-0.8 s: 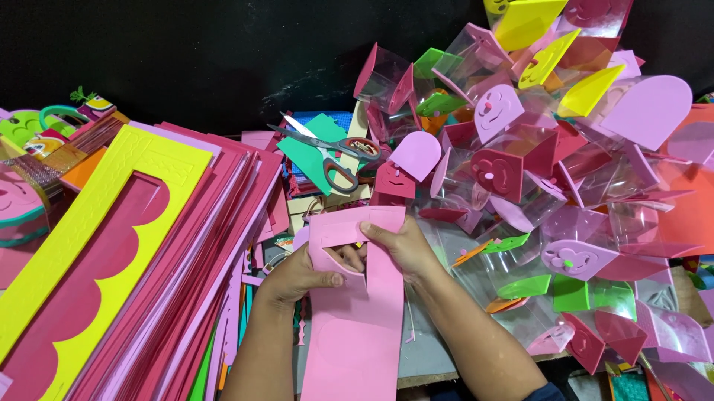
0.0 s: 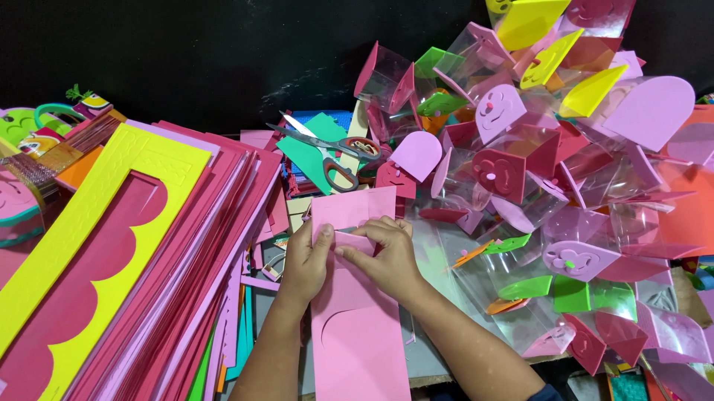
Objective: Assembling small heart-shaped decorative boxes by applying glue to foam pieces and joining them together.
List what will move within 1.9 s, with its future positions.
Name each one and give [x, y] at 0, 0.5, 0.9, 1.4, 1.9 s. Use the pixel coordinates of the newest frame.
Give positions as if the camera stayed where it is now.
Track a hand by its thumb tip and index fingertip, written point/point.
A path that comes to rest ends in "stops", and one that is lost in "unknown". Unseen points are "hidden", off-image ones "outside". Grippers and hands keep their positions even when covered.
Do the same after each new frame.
long pink die-cut foam sheet: [359, 310] [362, 303] [369, 297] [336, 268] [344, 273]
small rounded pink foam cutout: [355, 242] [349, 249] [381, 220] [371, 230] [374, 230]
left hand: [328, 218]/[341, 238] [305, 213]/[319, 228] [354, 275]/[341, 224] [325, 238]/[322, 217] [332, 237]/[334, 225]
right hand: [336, 249]/[347, 246] [342, 247]/[344, 247] [390, 208]/[387, 209] [372, 219]/[375, 218] [377, 211]/[375, 214]

